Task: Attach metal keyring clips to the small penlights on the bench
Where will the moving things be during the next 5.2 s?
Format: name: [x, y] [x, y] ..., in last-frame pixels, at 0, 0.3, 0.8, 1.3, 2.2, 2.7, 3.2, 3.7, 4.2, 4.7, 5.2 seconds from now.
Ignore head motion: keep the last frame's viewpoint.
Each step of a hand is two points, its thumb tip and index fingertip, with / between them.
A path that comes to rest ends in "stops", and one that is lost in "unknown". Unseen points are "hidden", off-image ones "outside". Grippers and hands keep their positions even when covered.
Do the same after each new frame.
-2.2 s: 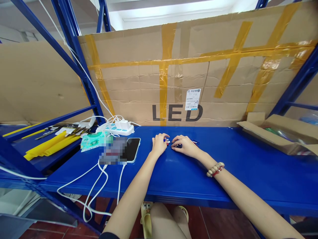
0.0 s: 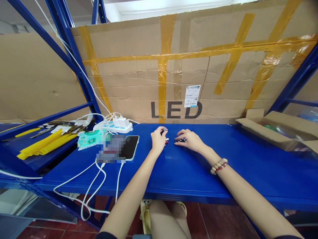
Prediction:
blue penlight: [162, 132] [165, 131] [168, 132] [169, 133] [165, 132] [172, 134] [171, 134] [171, 133] [169, 133] [166, 131] [169, 132]
left hand: [166, 131]/[168, 130] [169, 132]/[171, 132] [171, 132]/[174, 127] [173, 133]/[176, 128] [170, 131]/[170, 131] [175, 135]/[177, 134] [174, 134]/[175, 133] [174, 134]/[175, 133] [172, 132]/[172, 131] [170, 129]/[170, 130] [174, 131]/[175, 131]
right hand: [175, 143]/[174, 141] [174, 144]/[174, 144] [177, 133]/[175, 134] [179, 129]/[177, 130] [176, 142]/[176, 142] [177, 143]/[176, 143] [177, 143]/[177, 144] [176, 131]/[174, 132] [185, 125]/[182, 123] [193, 127]/[189, 124] [186, 136]/[187, 137]

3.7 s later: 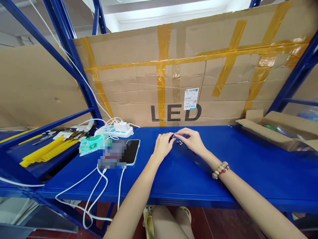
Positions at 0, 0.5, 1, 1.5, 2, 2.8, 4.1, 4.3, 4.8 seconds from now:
blue penlight: [172, 137] [170, 136] [167, 135] [170, 135] [178, 135] [180, 139] [178, 138] [178, 140] [179, 141]
metal keyring clip: hidden hidden hidden [188, 139] [180, 133] [183, 138] [182, 136] [182, 138] [183, 140]
left hand: [175, 137]/[176, 136] [173, 135]/[173, 134] [170, 132]/[170, 133] [174, 134]/[175, 134] [178, 137]/[182, 136] [180, 139]/[183, 139] [180, 138]/[183, 139] [181, 139]/[184, 141] [182, 141]/[184, 144]
right hand: [176, 134]/[175, 135] [185, 128]/[182, 126] [194, 129]/[189, 126] [187, 139]/[188, 140] [181, 131]/[180, 132] [182, 139]/[184, 140] [182, 138]/[182, 137] [182, 139]/[183, 139] [182, 140]/[184, 140]

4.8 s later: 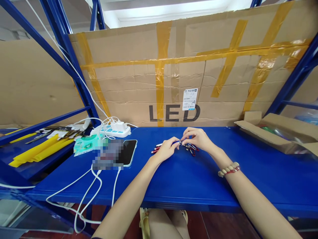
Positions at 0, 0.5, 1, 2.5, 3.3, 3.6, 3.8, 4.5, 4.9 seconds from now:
blue penlight: [176, 142] [175, 143] [177, 141] [173, 136] [171, 143] stops
metal keyring clip: [181, 141] [180, 142] [181, 139] [176, 134] [174, 143] [174, 144] [174, 144] [176, 145] [175, 142]
left hand: [179, 142]/[182, 145] [180, 144]/[180, 145] [180, 142]/[182, 141] [173, 136]/[177, 134] [173, 143]/[175, 147] stops
right hand: [180, 141]/[182, 141] [180, 143]/[181, 142] [181, 141]/[182, 139] [177, 136]/[179, 141] [174, 142]/[175, 143] [175, 143]/[175, 145] [175, 143]/[175, 145] [177, 142]/[177, 147] [173, 142]/[178, 151]

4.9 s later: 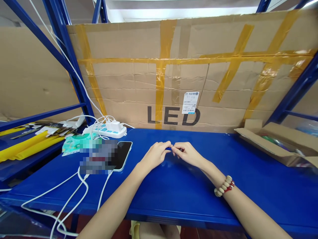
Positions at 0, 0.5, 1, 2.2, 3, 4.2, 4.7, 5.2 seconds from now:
blue penlight: [169, 149] [169, 148] [170, 146] [171, 150] [170, 146] [170, 146] [165, 140] [155, 138]
metal keyring clip: [172, 147] [171, 146] [173, 144] [174, 149] [173, 145] [173, 144] [169, 138] [155, 133]
left hand: [169, 149]/[172, 152] [169, 149]/[173, 153] [171, 147]/[175, 147] [170, 150]/[172, 152] [172, 148]/[175, 148] [170, 147]/[175, 143] [168, 141]/[171, 139] [164, 137]/[159, 139]
right hand: [170, 147]/[174, 157] [171, 146]/[174, 156] [174, 145]/[172, 143] [173, 149]/[174, 150] [173, 144]/[175, 149] [171, 142]/[177, 153] [181, 134]/[180, 145] [193, 147]/[192, 146]

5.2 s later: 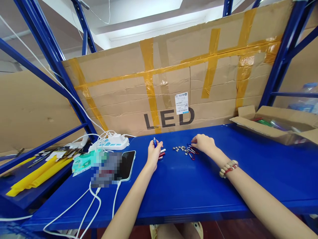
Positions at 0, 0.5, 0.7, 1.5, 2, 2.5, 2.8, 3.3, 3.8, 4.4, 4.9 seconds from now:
blue penlight: [155, 143] [155, 144] [156, 144] [162, 147] [161, 146] [163, 147] [163, 146] [168, 145] [164, 143] [163, 147] [167, 149]
metal keyring clip: [155, 138] [155, 140] [156, 140] [162, 143] [161, 142] [165, 143] [164, 143] hidden hidden hidden hidden
left hand: [163, 141]/[159, 143] [165, 143]/[159, 144] [166, 143]/[160, 145] [169, 147]/[165, 149] [165, 145]/[164, 148] [167, 146]/[166, 150] [167, 145]/[166, 150] [169, 145]/[172, 148] [166, 143]/[169, 143] [161, 147]/[165, 145] [159, 148]/[163, 146]
right hand: [193, 144]/[192, 144] [192, 146]/[192, 148] [188, 143]/[190, 146] [173, 154]/[172, 153] [170, 150]/[167, 147] [170, 151]/[169, 152] [170, 149]/[171, 152] [173, 142]/[168, 140] [171, 143]/[166, 139] [172, 145]/[167, 144] [175, 146]/[170, 145]

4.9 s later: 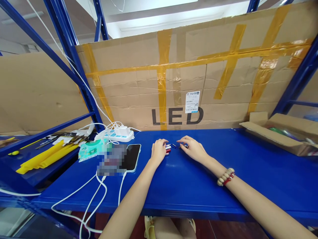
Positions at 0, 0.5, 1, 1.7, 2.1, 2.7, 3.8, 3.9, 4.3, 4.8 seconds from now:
white penlight: [168, 147] [168, 147] [168, 147] [170, 149] [169, 149] [167, 140] [167, 138] [168, 138] [170, 140] [177, 138]
left hand: [165, 144]/[169, 143] [166, 144]/[167, 145] [167, 146]/[166, 147] [170, 147]/[167, 149] [168, 148]/[167, 149] [166, 141]/[166, 142] [168, 136]/[169, 138] [168, 136]/[169, 138] [168, 136]/[169, 139] [174, 138]/[173, 137]
right hand: [182, 144]/[176, 143] [188, 142]/[182, 142] [184, 149]/[183, 149] [185, 148]/[183, 149] [184, 149]/[184, 149] [183, 147]/[182, 146] [186, 148]/[184, 148] stops

